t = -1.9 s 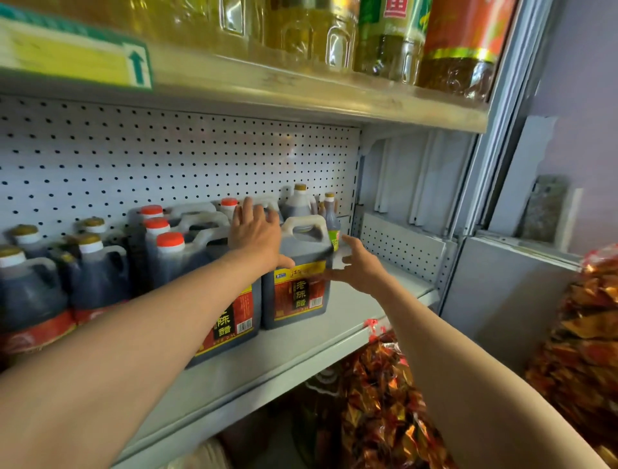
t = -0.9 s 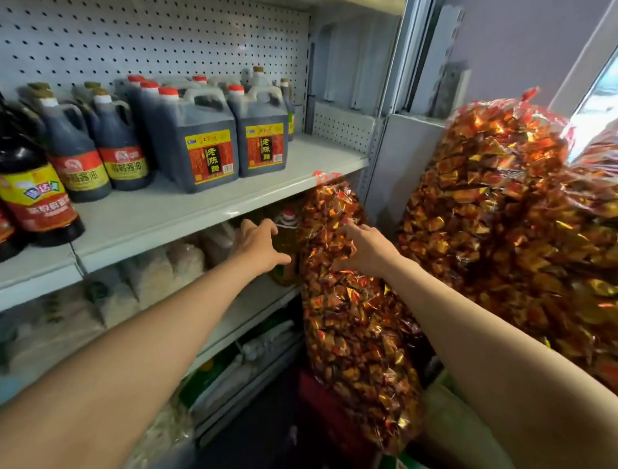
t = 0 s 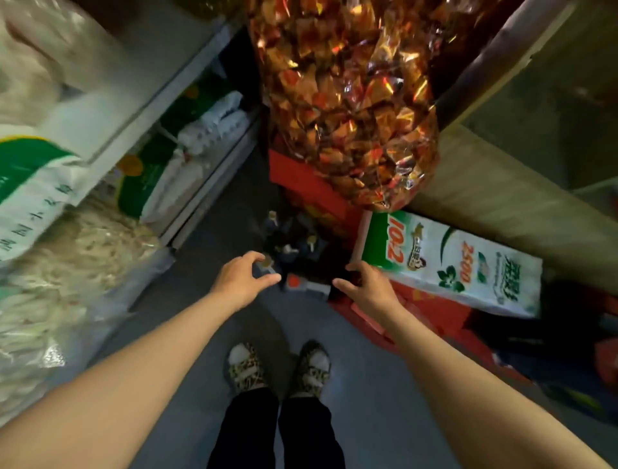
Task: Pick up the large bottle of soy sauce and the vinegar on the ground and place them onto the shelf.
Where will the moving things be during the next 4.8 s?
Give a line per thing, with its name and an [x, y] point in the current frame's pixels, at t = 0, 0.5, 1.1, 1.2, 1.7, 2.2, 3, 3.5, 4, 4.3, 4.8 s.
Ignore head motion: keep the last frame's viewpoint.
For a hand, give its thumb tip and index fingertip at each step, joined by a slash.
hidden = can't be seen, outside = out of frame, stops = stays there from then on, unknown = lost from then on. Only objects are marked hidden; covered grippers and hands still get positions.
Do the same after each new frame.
large red-capped jug with red and yellow label: [307, 285] [306, 286] [306, 285] [306, 285] [297, 316] [288, 293] hidden hidden hidden hidden hidden
left hand: [281, 275]/[264, 258] [299, 288]/[288, 270] [301, 291]/[288, 265] [301, 291]/[289, 266] [293, 306]/[284, 295] [275, 258]/[258, 263] unknown
right hand: [334, 280]/[346, 268] [313, 292]/[322, 282] [313, 291]/[320, 284] [313, 291]/[320, 285] [308, 302]/[317, 302] [302, 250]/[322, 252] unknown

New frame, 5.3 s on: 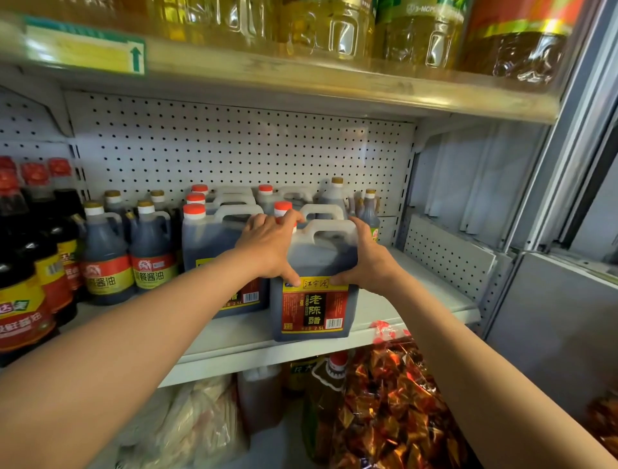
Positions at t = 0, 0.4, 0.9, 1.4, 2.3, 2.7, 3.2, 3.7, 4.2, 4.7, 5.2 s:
large red-capped jug with red and yellow label: [315, 282] [316, 282] [315, 276] [309, 263] [304, 257] stops
large red-capped jug with red and yellow label: [311, 215] [311, 215] [310, 211] [304, 205] [299, 202] stops
left hand: [303, 288]/[299, 221] [302, 284]/[299, 223] [304, 279]/[297, 221] [298, 265]/[289, 208] [289, 269]/[276, 214] [274, 323]/[263, 279] outside/[220, 437] outside outside outside outside
right hand: [332, 282]/[352, 219] [332, 278]/[348, 235] [333, 273]/[345, 230] [325, 259]/[337, 221] [334, 265]/[355, 247] [333, 299]/[359, 271] outside/[302, 456] outside outside outside outside

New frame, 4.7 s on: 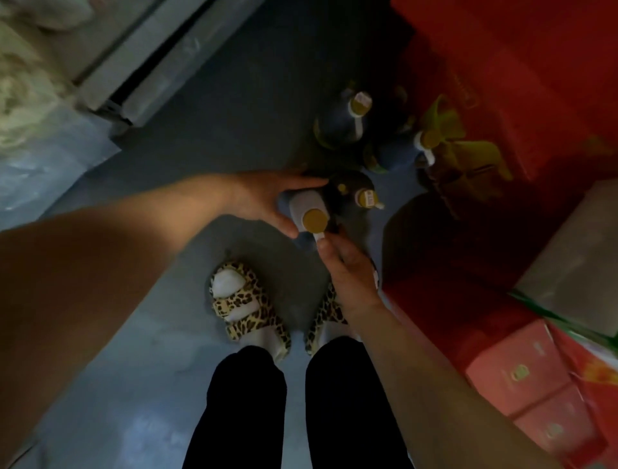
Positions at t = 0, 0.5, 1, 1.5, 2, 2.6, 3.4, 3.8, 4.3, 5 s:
large gold-capped vinegar jug with green and yellow label: [307, 211] [289, 223] [295, 212] [256, 284] hidden hidden hidden hidden hidden hidden
left hand: [300, 236]/[323, 180] [291, 255]/[288, 192] [305, 221]/[288, 181] [221, 179]/[208, 235] unknown
right hand: [317, 241]/[313, 237] [297, 249]/[310, 246] [305, 215]/[312, 213] [246, 197]/[274, 210] unknown

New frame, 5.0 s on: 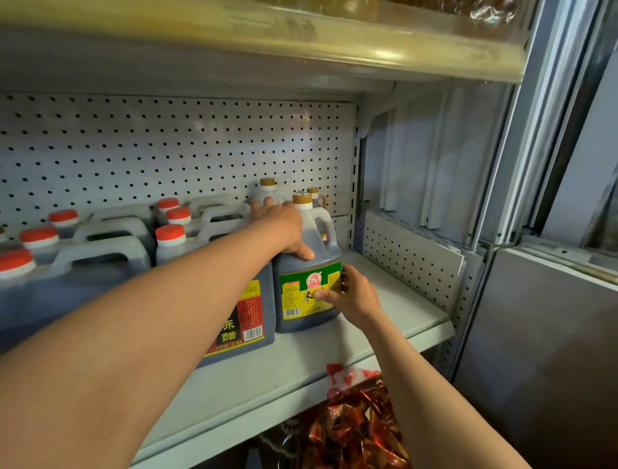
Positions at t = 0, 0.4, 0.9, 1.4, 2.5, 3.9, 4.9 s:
left hand: [317, 254]/[282, 212] [317, 252]/[286, 199] [261, 371]/[247, 328] outside outside outside outside
right hand: [313, 297]/[329, 278] [323, 292]/[346, 277] [315, 354]/[347, 317] outside outside outside outside

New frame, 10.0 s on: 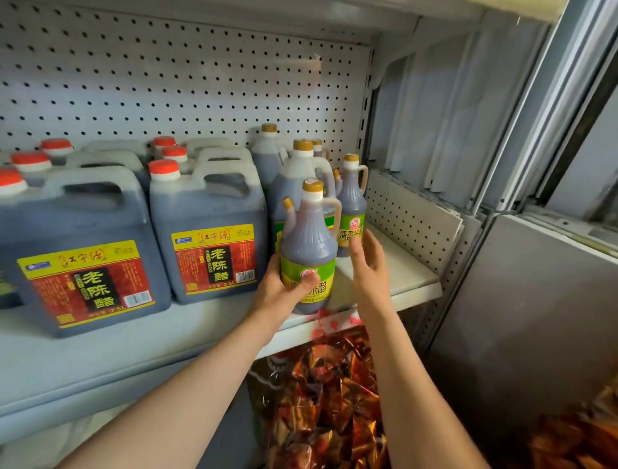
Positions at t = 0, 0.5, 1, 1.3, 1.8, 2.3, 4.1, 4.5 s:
small spouted vinegar bottle with green label: [308, 253] [317, 253] [369, 230] [363, 222] [359, 225] [359, 225] hidden hidden
left hand: [319, 271]/[299, 245] [297, 260]/[301, 248] [304, 259]/[307, 255] [302, 261]/[316, 264] [316, 285]/[306, 278] [210, 468]/[222, 417] outside outside
right hand: [351, 236]/[361, 228] [307, 289]/[332, 257] [360, 259]/[384, 242] [355, 252]/[376, 237] [356, 281]/[394, 249] outside/[316, 420] outside outside

